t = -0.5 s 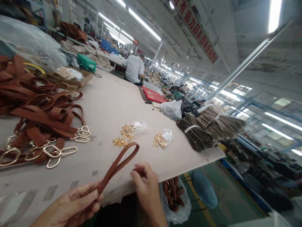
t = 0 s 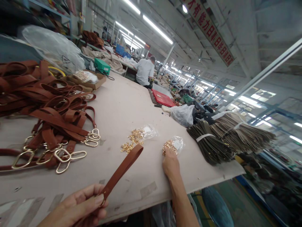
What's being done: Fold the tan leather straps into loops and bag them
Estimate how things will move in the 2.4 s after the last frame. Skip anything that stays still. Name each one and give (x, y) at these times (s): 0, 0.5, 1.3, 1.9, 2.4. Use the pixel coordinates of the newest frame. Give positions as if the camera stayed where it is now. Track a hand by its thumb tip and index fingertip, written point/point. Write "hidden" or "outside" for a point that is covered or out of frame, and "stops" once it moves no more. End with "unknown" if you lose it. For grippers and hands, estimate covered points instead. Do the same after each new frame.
tan leather strap with gold clasp: hidden hidden (123, 171) (124, 174) (129, 182)
right hand: (168, 156)/(163, 149) (163, 162)/(157, 158) (155, 158)/(153, 159) (121, 192)/(117, 195) (120, 199)/(129, 192)

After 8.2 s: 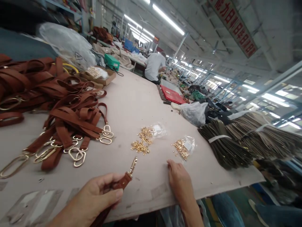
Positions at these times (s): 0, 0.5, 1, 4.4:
left hand: (128, 191)/(131, 180) (126, 190)/(125, 189) (123, 191)/(125, 191) (87, 138)/(91, 139)
right hand: (172, 168)/(167, 164) (171, 169)/(167, 166) (172, 165)/(169, 163) (150, 185)/(152, 173)

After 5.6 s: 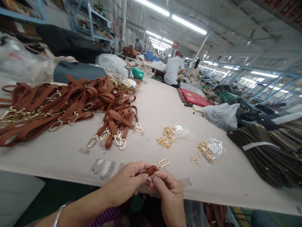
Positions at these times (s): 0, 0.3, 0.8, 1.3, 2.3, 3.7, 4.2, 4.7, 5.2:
tan leather strap with gold clasp: (151, 171) (152, 175) (160, 178) (155, 162) (156, 168) outside hidden hidden hidden
tan leather strap with gold clasp: hidden hidden hidden hidden hidden hidden (130, 125) (130, 132) (142, 151)
left hand: (151, 177)/(159, 175) (152, 182)/(163, 178) (159, 185)/(169, 186) (154, 163)/(158, 162) (155, 170)/(158, 173) (136, 127)/(135, 127) (125, 121)/(127, 128) (132, 135)/(135, 133) (143, 155)/(150, 152)
right hand: (154, 178)/(153, 177) (153, 180)/(152, 183) (158, 181)/(161, 186) (194, 160)/(191, 155) (159, 178)/(158, 174) (235, 223)/(228, 224) unknown

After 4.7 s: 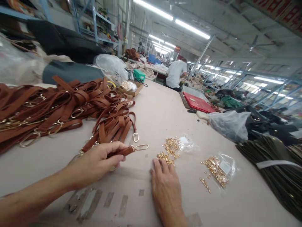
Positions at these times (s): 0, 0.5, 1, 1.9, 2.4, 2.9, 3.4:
tan leather strap with gold clasp: (124, 152) (138, 181) (145, 206) outside (155, 209) (153, 194) (156, 204)
small gold rivet: hidden (150, 190) (146, 212) hidden hidden hidden hidden
left hand: (127, 156)/(131, 153) (139, 189)/(149, 182) (143, 221)/(158, 223) outside unknown
right hand: (155, 169)/(154, 160) (149, 192)/(149, 191) (148, 214)/(147, 213) outside (206, 182)/(201, 175) (203, 177)/(199, 173) (167, 220)/(167, 219)

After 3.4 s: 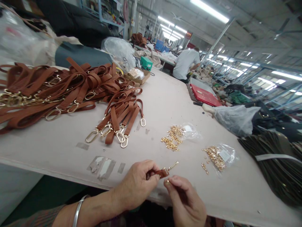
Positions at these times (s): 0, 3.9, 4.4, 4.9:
tan leather strap with gold clasp: hidden (65, 67) (69, 46) (134, 121)
left hand: (159, 175)/(162, 180) (63, 68)/(72, 60) (75, 52)/(71, 32) (130, 132)/(134, 128)

